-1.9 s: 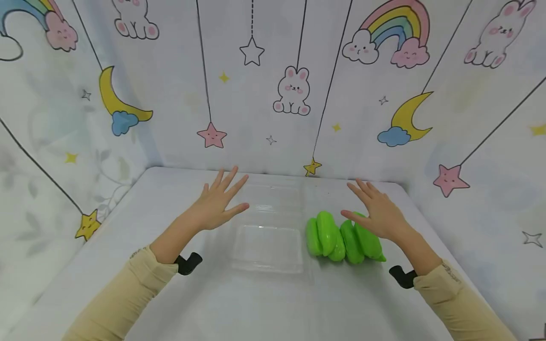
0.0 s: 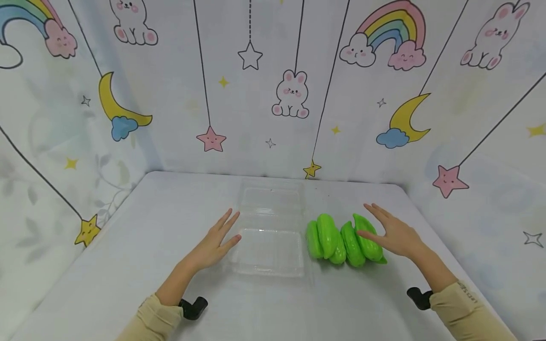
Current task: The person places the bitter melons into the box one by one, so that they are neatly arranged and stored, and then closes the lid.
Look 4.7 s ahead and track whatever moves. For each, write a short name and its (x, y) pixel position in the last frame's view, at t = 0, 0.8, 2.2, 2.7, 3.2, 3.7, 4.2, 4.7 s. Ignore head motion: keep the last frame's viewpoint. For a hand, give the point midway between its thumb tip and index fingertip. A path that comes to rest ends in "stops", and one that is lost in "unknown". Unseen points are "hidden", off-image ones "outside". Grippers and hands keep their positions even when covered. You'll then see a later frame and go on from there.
green toy bitter melon: (368, 238) (368, 238) (367, 237) (364, 234) (359, 227) (351, 222) (340, 219) (325, 220)
right hand: (365, 220) (366, 229) (364, 234) (362, 229) (357, 223) (348, 218) (337, 215) (323, 215)

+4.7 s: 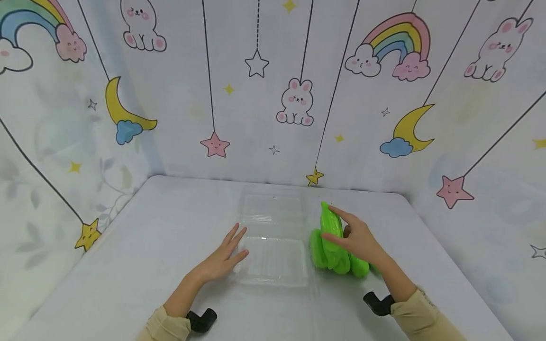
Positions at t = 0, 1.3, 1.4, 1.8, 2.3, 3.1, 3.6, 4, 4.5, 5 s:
green toy bitter melon: (331, 227) (300, 229) (298, 229) (292, 231) (284, 235) (265, 241) (255, 251) (248, 254) stops
right hand: (328, 223) (296, 223) (293, 225) (286, 225) (278, 229) (260, 234) (250, 244) (242, 247) stops

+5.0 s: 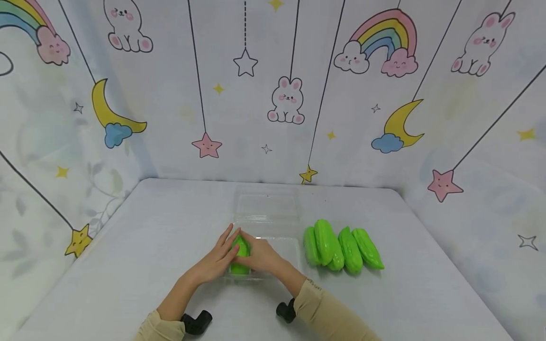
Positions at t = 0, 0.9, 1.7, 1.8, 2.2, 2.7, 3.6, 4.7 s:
right hand: (236, 245) (254, 235) (301, 222) (306, 222) (318, 223) (326, 226) (324, 233) (323, 235)

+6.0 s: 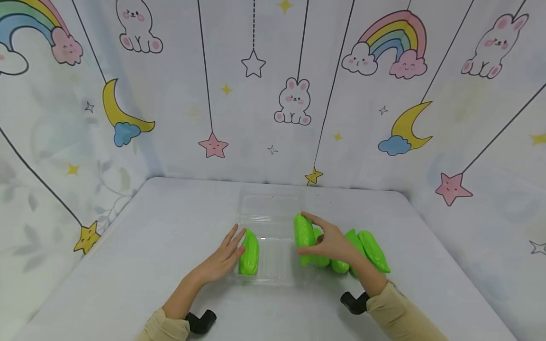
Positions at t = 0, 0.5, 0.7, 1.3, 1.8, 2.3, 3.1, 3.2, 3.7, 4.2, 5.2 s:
green toy bitter melon: (305, 239) (296, 238) (292, 237) (280, 240) (275, 239) (271, 243) (265, 253) stops
right hand: (301, 233) (292, 233) (288, 232) (276, 234) (271, 233) (267, 237) (260, 248) (259, 249) (258, 249) (261, 248) (284, 236)

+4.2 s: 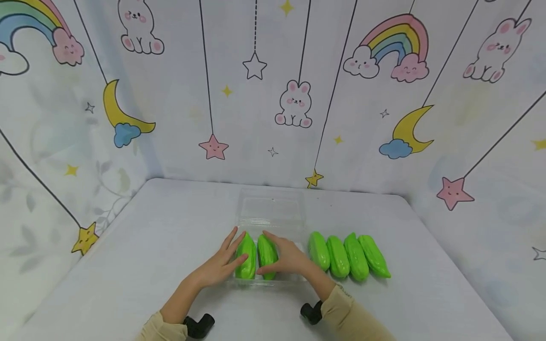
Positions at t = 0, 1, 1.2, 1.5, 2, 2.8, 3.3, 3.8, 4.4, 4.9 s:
right hand: (261, 251) (283, 239) (288, 238) (294, 235) (307, 233) (333, 231) (350, 235) (366, 238) (372, 239) (373, 245)

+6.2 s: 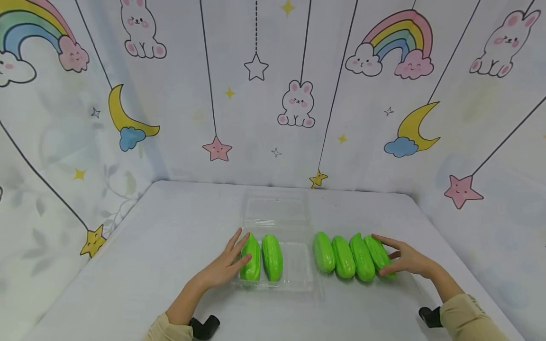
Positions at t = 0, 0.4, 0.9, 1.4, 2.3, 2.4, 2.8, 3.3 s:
green toy bitter melon: (380, 257) (379, 256) (381, 247) (368, 242) (344, 236) (343, 236) (337, 234) (324, 236)
right hand: (380, 254) (381, 255) (383, 244) (370, 240) (346, 235) (345, 234) (338, 233) (325, 234)

